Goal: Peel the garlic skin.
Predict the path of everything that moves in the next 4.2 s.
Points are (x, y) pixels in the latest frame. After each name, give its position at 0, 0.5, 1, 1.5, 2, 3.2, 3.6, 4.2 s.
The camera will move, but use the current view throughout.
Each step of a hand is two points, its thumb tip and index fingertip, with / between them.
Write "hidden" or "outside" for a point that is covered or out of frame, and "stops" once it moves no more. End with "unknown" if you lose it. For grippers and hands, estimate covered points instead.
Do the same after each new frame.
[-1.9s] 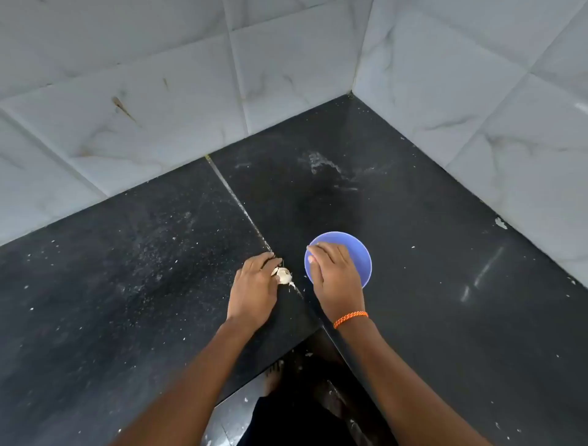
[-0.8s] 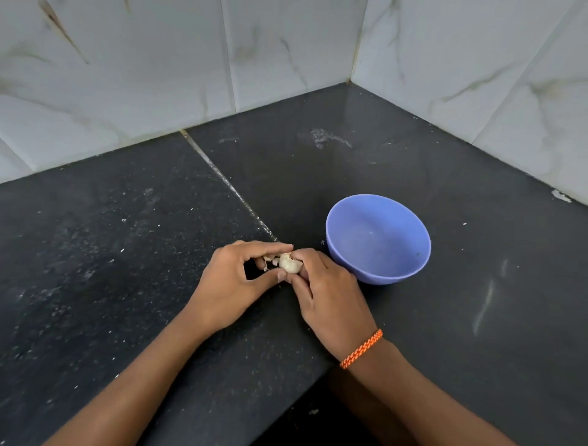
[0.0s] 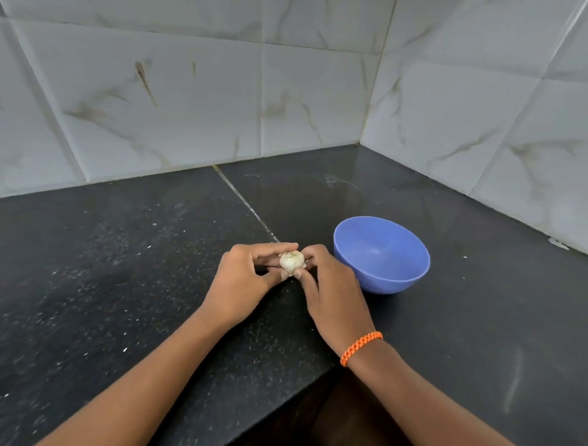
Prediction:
left hand: (283, 273)/(293, 246) (293, 261)/(288, 240) (288, 263)/(293, 249) (284, 270)/(290, 246) (286, 263)/(297, 248) (284, 254)/(286, 240) (289, 268)/(291, 240) (285, 258)/(284, 252)
right hand: (298, 268)/(298, 256) (297, 269)/(295, 243) (298, 272)/(294, 250) (301, 261)/(293, 240) (301, 261)/(293, 258) (302, 265)/(297, 234) (310, 256)/(308, 246) (294, 268)/(295, 237)

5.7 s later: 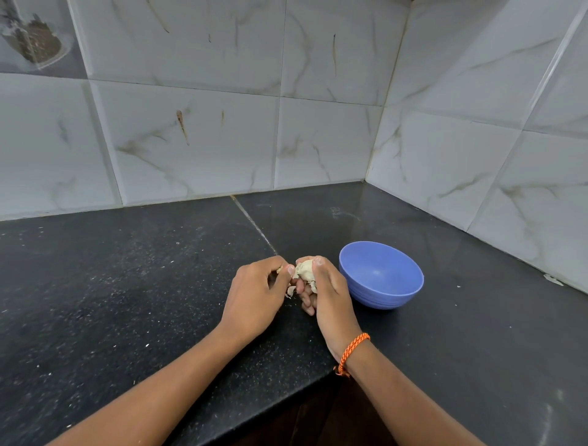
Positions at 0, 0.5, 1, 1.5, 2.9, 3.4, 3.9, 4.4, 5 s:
white garlic bulb: (306, 271) (302, 277) (298, 273) (298, 274) (296, 294) (300, 274) (302, 272) (296, 275) (301, 274)
left hand: (287, 265)/(292, 282) (296, 279)/(305, 256) (298, 284)/(300, 270) (298, 272)/(292, 275) (283, 276)/(292, 276) (300, 279)/(304, 266) (302, 276)/(305, 265) (299, 277)/(309, 278) (298, 275)/(310, 269)
right hand: (316, 259)/(296, 266) (311, 266)/(304, 263) (299, 278)/(300, 260) (301, 277)/(291, 264) (305, 296)/(292, 292) (308, 278)/(303, 265) (305, 282)/(301, 258) (302, 286)/(300, 263) (305, 285)/(304, 259)

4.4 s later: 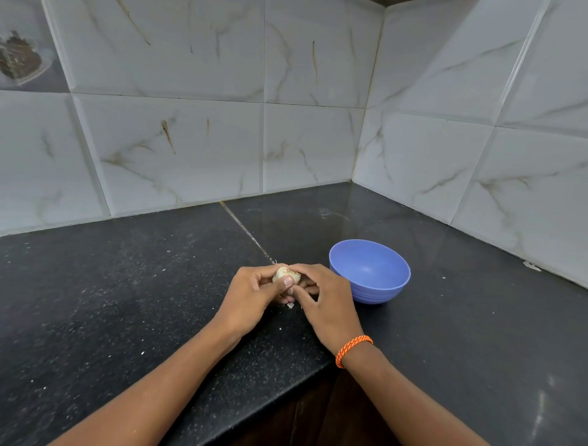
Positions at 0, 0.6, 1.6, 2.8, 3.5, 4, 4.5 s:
white garlic bulb: (287, 276) (292, 274) (295, 281) (294, 282) (293, 284) (294, 285) (288, 273)
left hand: (290, 277)/(299, 277) (289, 275)/(300, 269) (289, 276)/(308, 278) (289, 270)/(302, 285) (286, 273)/(300, 285) (288, 275)/(300, 290) (281, 268)/(298, 267)
right hand: (293, 286)/(291, 264) (296, 284)/(294, 259) (286, 293)/(298, 275) (284, 289)/(295, 278) (287, 292)/(296, 279) (284, 293)/(297, 283) (287, 283)/(290, 263)

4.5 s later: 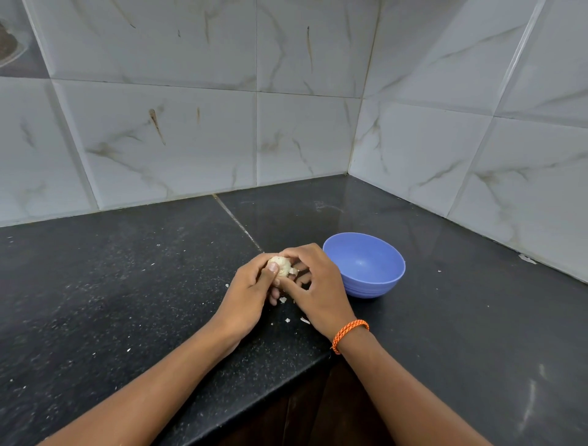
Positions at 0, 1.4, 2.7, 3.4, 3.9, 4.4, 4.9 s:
left hand: (273, 262)/(291, 261) (270, 265)/(274, 251) (269, 261)/(269, 248) (263, 261)/(267, 247) (273, 262)/(274, 253) (279, 272)/(281, 255) (278, 271)/(292, 271)
right hand: (279, 278)/(282, 256) (292, 269)/(287, 253) (293, 274)/(289, 248) (305, 268)/(293, 242) (286, 272)/(286, 259) (284, 269)/(280, 247) (285, 274)/(277, 266)

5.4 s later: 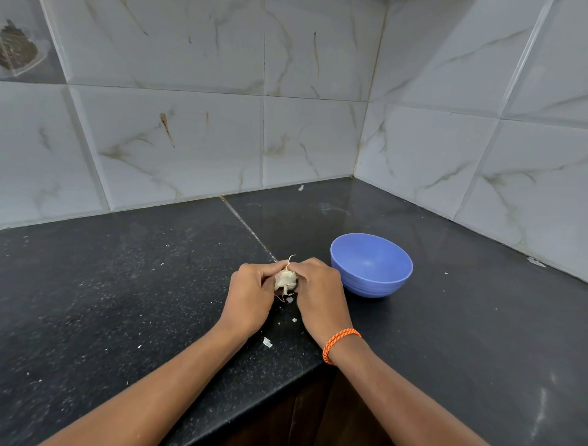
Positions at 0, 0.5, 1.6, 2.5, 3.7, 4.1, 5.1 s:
white garlic bulb: (286, 280) (289, 273) (285, 262) (295, 256) (291, 266) (293, 265) (298, 266)
left hand: (272, 276)/(292, 261) (282, 272)/(286, 258) (281, 269)/(281, 254) (281, 254)/(290, 270) (280, 271)/(277, 273) (276, 267)/(283, 265) (272, 247)/(263, 284)
right hand: (304, 278)/(286, 263) (306, 264)/(297, 261) (286, 268)/(284, 247) (297, 260)/(287, 246) (292, 269)/(294, 251) (293, 268)/(295, 253) (296, 269)/(297, 256)

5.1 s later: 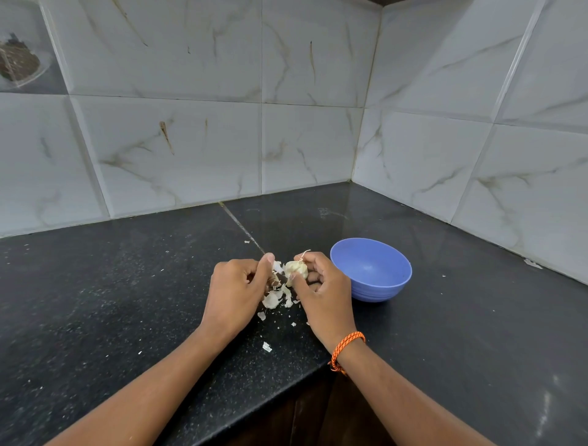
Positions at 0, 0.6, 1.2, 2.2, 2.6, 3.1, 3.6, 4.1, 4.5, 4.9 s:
left hand: (270, 252)/(262, 289) (279, 278)/(279, 271) (265, 269)/(281, 260) (283, 265)/(295, 266) (278, 271)/(297, 268) (277, 273)/(294, 260) (282, 273)/(291, 258) (282, 268)/(285, 261) stops

